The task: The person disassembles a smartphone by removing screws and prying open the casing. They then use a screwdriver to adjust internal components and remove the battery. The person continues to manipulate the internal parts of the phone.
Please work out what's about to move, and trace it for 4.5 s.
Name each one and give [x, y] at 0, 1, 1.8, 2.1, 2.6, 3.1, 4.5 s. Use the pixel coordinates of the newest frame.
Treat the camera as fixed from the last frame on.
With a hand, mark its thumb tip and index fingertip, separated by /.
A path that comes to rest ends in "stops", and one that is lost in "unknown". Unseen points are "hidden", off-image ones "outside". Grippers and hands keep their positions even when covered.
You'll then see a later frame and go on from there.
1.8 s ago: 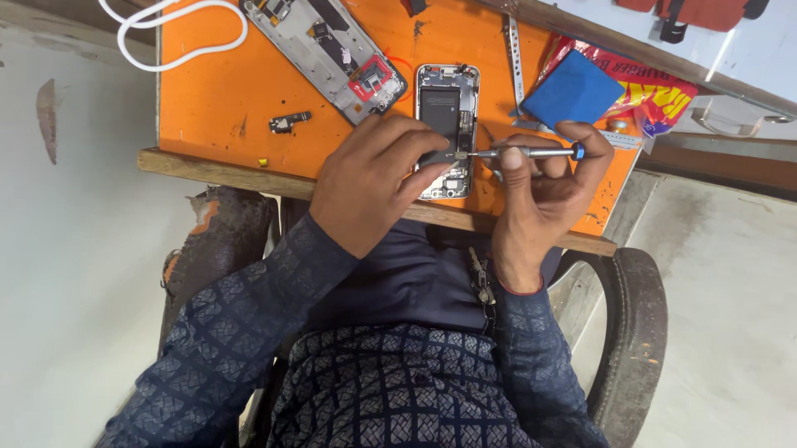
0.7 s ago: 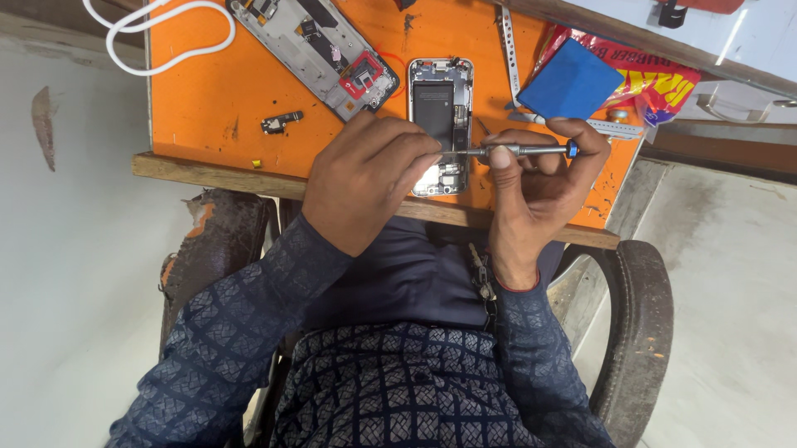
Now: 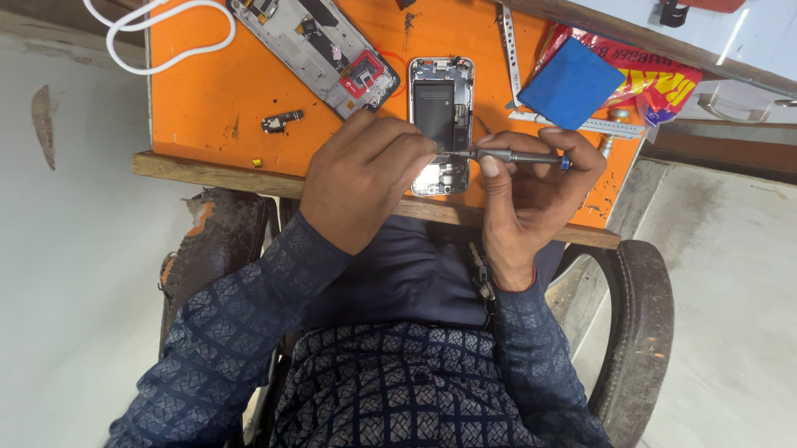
silver precision screwdriver with blue cap: [508, 156] [471, 49] [458, 51] [455, 51] [453, 44] [447, 46] [535, 131]
left hand: [428, 159]/[424, 148] [419, 169]/[413, 139] [417, 169]/[414, 140] [415, 169]/[412, 137] [416, 170]/[412, 140] [414, 168]/[410, 139] [415, 156]/[415, 116]
right hand: [489, 156]/[547, 144] [479, 54]/[498, 1] [460, 55]/[468, 2] [451, 58]/[460, 2] [457, 34]/[457, 1] [453, 45]/[439, 1] [489, 127]/[519, 99]

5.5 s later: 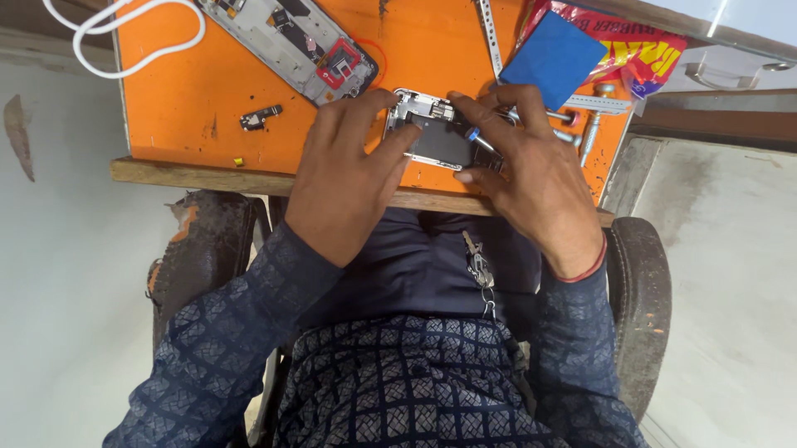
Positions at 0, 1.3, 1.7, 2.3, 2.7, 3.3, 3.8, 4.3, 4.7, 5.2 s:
silver precision screwdriver with blue cap: [496, 151] [478, 171] [475, 175] [532, 160] [504, 155] [498, 147] [500, 149] [500, 147] [499, 151] [504, 155]
left hand: [400, 166]/[411, 128] [413, 164]/[422, 110] [418, 190]/[421, 140] [450, 195]/[437, 146] [438, 168]/[426, 145] [427, 169]/[429, 146] [438, 172]/[432, 149] [437, 174]/[434, 148] [439, 176]/[434, 147] [443, 176]/[442, 150]
right hand: [460, 181]/[455, 99] [439, 175]/[452, 118] [443, 176]/[448, 115] [538, 138]/[502, 144] [564, 146]/[503, 143] [476, 154]/[533, 120] [485, 145]/[530, 126] [484, 145]/[536, 122] [492, 143]/[537, 129] [502, 141]/[543, 137]

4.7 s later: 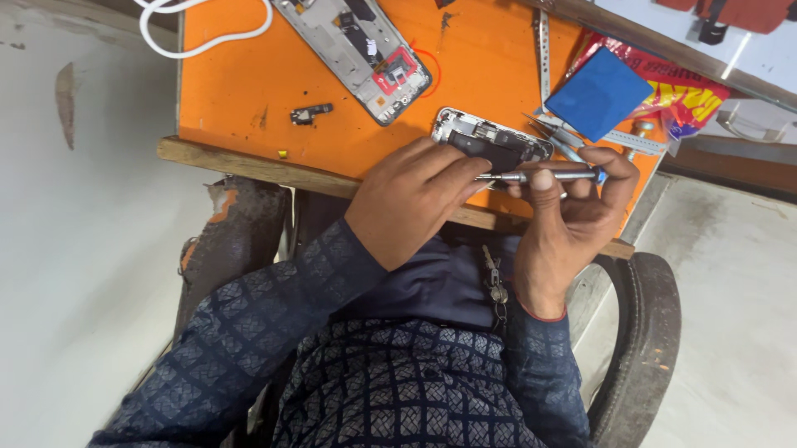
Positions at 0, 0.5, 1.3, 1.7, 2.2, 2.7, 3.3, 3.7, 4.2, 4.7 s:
silver precision screwdriver with blue cap: [543, 175] [547, 180] [550, 183] [539, 210] [579, 186] [508, 198] [502, 189] [501, 188] [519, 192] [515, 171]
left hand: [481, 194]/[480, 165] [485, 194]/[488, 169] [489, 195]/[496, 174] [493, 213]/[494, 191] [474, 193]/[448, 187] [458, 188]/[445, 181] [453, 198]/[445, 176] [451, 193]/[441, 181] [456, 195]/[441, 180] [467, 182]/[446, 160]
right hand: [537, 167]/[583, 159] [547, 166]/[588, 167] [539, 177]/[581, 176] [530, 215]/[555, 204] [579, 188]/[573, 181] [483, 178]/[504, 136] [482, 170]/[493, 137] [482, 167]/[493, 136] [502, 168]/[510, 137] [510, 174]/[509, 158]

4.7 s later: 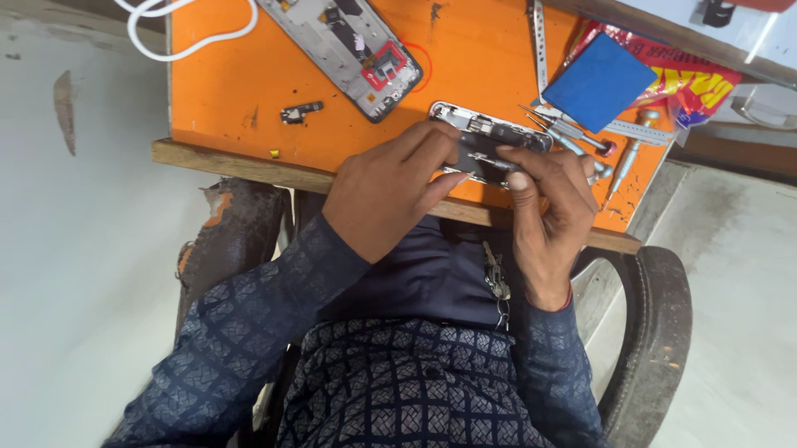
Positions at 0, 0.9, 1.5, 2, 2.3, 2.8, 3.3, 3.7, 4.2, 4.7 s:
silver precision screwdriver with blue cap: [514, 168] [525, 163] [525, 164] [527, 166] [528, 165] [528, 166] [529, 166] [540, 157] [590, 177] [592, 193]
left hand: [464, 181]/[442, 159] [246, 25]/[236, 11] outside outside outside outside [285, 26]/outside [300, 18]/[299, 6] [480, 157]/[479, 137] [483, 194]/[507, 164]
right hand: [509, 171]/[508, 155] [520, 166]/[526, 158] [521, 168]/[525, 158] [521, 168]/[526, 161] [523, 168]/[527, 161] [521, 170]/[526, 160] [523, 168]/[530, 159] [546, 164]/[546, 153] [567, 177]/[635, 167] [570, 189]/[644, 175]

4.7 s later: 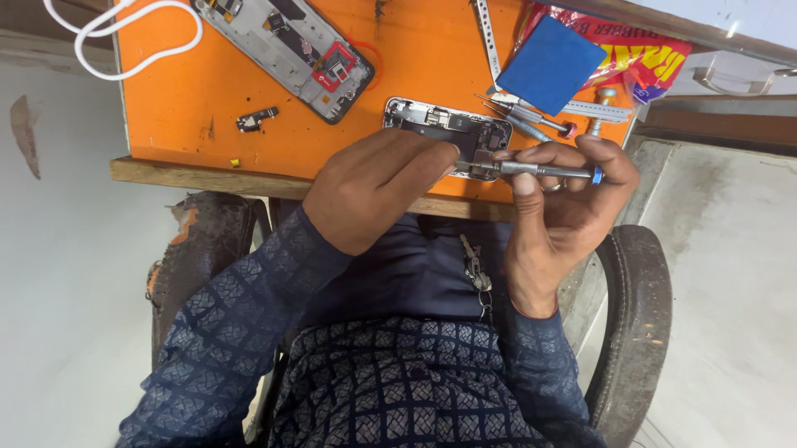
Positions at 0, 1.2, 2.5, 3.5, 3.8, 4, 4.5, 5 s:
silver precision screwdriver with blue cap: [538, 169] [536, 166] [465, 128] [423, 132] [418, 132] [427, 130] stops
left hand: [430, 180]/[447, 147] [442, 177]/[435, 128] [438, 203]/[421, 129] stops
right hand: [517, 168]/[584, 147] [516, 161]/[585, 141] [463, 131]/[497, 96] [438, 141]/[430, 112] [423, 143]/[425, 120] [431, 129]/[421, 103] [427, 130]/[415, 103] [440, 131]/[423, 99]

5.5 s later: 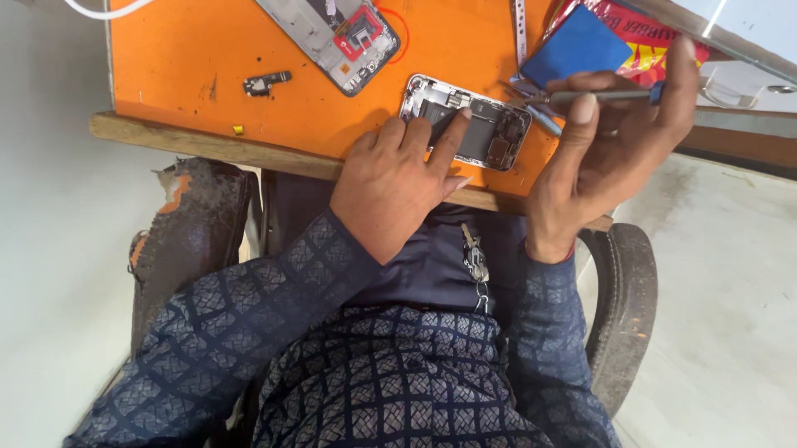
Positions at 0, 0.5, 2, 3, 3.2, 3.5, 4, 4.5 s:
silver precision screwdriver with blue cap: [595, 96] [567, 106] [478, 105] [487, 105] [594, 67] [519, 126] [492, 146] [472, 142]
left hand: [461, 184]/[463, 110] [462, 183]/[474, 110] [457, 182]/[454, 128] [455, 182]/[458, 124] [455, 179]/[466, 112] [450, 190]/[459, 115] [452, 181]/[443, 101] [449, 181]/[445, 100]
right hand: [589, 92]/[681, 64] [558, 104]/[645, 76] [483, 114]/[487, 70] [487, 111]/[512, 66] [540, 104]/[590, 48] [503, 118]/[501, 86] [487, 142]/[478, 96] [481, 145]/[468, 97]

